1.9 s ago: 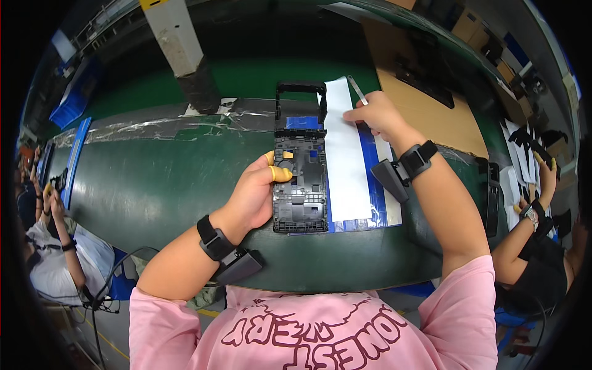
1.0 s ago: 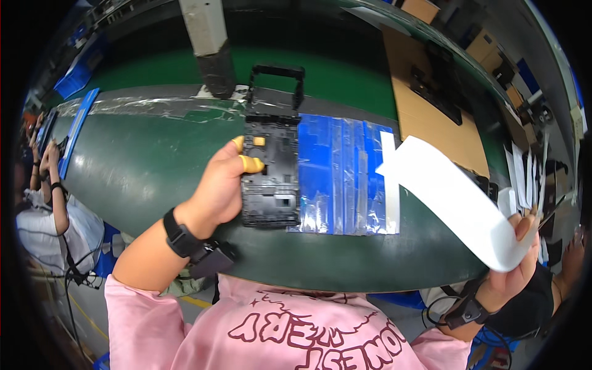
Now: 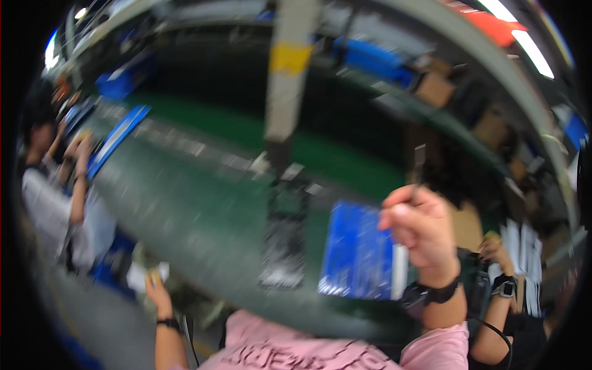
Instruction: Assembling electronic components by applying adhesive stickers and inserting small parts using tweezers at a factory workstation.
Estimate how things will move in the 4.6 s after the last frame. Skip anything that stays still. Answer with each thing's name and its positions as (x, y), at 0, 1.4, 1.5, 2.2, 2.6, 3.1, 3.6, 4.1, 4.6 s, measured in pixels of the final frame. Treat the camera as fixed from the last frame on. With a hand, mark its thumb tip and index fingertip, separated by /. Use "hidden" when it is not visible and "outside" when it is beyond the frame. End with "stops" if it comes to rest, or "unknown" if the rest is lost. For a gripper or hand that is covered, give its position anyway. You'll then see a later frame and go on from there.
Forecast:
white sheet of black stickers: hidden hidden hidden hidden outside (433, 4) (439, 169) (397, 256) (367, 277)
metal tweezers: (416, 180) outside outside outside outside outside (523, 249) (415, 318) (399, 324)
left hand: (156, 275)/(151, 270) outside outside outside outside (389, 12)/(382, 5) (446, 113)/(454, 113) (407, 185)/(410, 182) (365, 209)/(365, 209)
right hand: (399, 209)/(392, 201) outside outside outside outside outside (497, 220)/(510, 189) (389, 321)/(383, 308) (378, 326)/(373, 316)

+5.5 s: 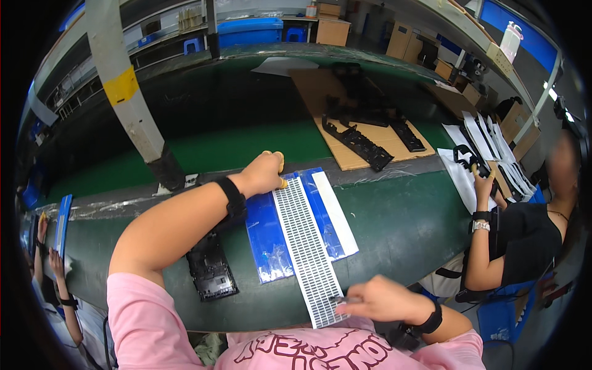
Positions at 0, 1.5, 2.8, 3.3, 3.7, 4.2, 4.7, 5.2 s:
black plastic housing: (209, 259) (209, 259) (209, 259) (204, 249) (167, 227) (229, 206) (237, 222) (237, 222)
metal tweezers: (350, 300) hidden (437, 252) (335, 199) (312, 168) (299, 176) (347, 192) (344, 195)

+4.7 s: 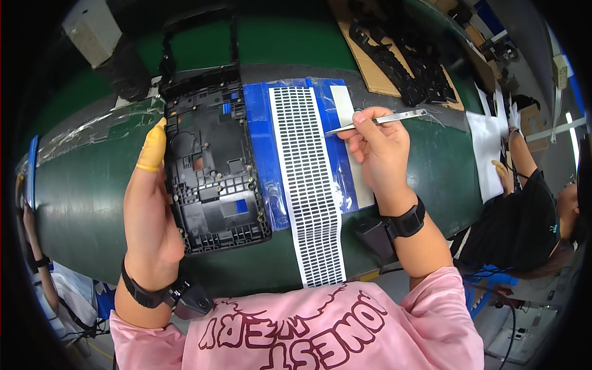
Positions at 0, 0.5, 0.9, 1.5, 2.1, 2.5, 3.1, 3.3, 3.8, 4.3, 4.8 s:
black plastic housing: (211, 143) (210, 144) (212, 144) (274, 143) (280, 153) (278, 156) (277, 156) (277, 155) (276, 155) (261, 17) (255, 14)
black plastic housing: (388, 65) (388, 65) (388, 65) (388, 65) (388, 65) (388, 65) (388, 65) (388, 65) (388, 65) (388, 65) (357, 48)
metal tweezers: (376, 121) (370, 123) (370, 123) (364, 176) (355, 172) (352, 173) (350, 169) (351, 170) (387, 152) (425, 141) (396, 150)
left hand: (155, 132)/(187, 119) (170, 139)/(193, 120) (176, 139)/(195, 120) (228, 146)/(248, 112) (232, 171)/(248, 121) (230, 171)/(247, 121) unknown
right hand: (358, 115)/(355, 118) (348, 122)/(350, 119) (346, 123)/(347, 119) (335, 188)/(338, 149) (325, 181)/(334, 152) (325, 180)/(332, 151) (321, 176)/(326, 146) (319, 178)/(323, 149) (401, 140)/(381, 126) (411, 131)/(407, 125) (376, 151)/(371, 144)

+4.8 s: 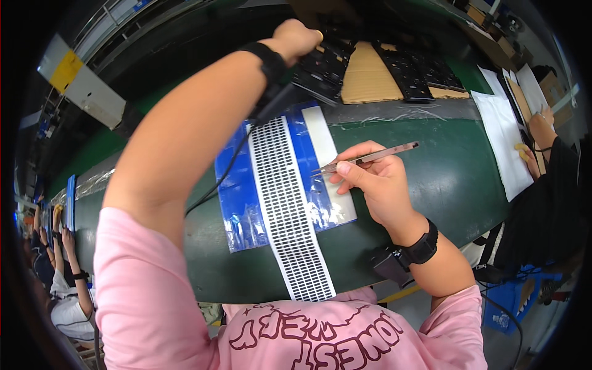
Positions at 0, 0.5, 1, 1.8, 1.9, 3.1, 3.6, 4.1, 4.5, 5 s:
black plastic housing: (224, 65) (194, 76) stops
black plastic housing: (321, 67) (181, 160) (179, 175) (172, 191) (168, 191) (165, 197) (152, 185) (168, 175) (178, 182) (176, 200)
metal tweezers: (366, 159) (337, 138) (340, 143) (277, 202) (277, 205) (281, 206) (335, 131) (330, 142) (328, 146) (279, 194)
left hand: (320, 39)/(314, 47) (165, 134)/(186, 125) (171, 169)/(191, 157) (193, 183)/(214, 156) (187, 182)/(218, 157) (192, 190)/(213, 156) (202, 209)/(186, 144) (156, 166)/(185, 150) (177, 165)/(212, 149) (184, 185)/(222, 161)
right hand: (342, 165)/(340, 158) (311, 145)/(316, 141) (318, 151)/(322, 145) (265, 215)/(269, 192) (265, 218)/(268, 198) (268, 216)/(268, 200) (316, 136)/(319, 129) (308, 149)/(311, 142) (313, 148)/(314, 140) (263, 208)/(261, 187)

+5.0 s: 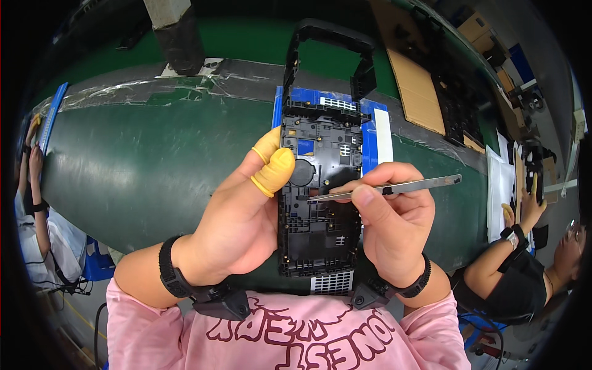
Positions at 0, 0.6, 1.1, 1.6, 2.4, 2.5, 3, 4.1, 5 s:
black plastic housing: (322, 166) hidden hidden (315, 167) (358, 27) stops
black plastic housing: (449, 104) (449, 104) (449, 104) (449, 104) (449, 104) (432, 100) (403, 79) (282, 138) (283, 144)
metal tweezers: (387, 191) (382, 192) (381, 190) (412, 182) (456, 175) (441, 177) (415, 159) (387, 149) hidden
right hand: (359, 198)/(367, 177) (361, 198)/(369, 180) (360, 194)/(367, 178) (412, 181)/(413, 170) (448, 168)/(447, 162) (433, 172)/(431, 164) (395, 154)/(393, 152) (364, 145)/(368, 142) unknown

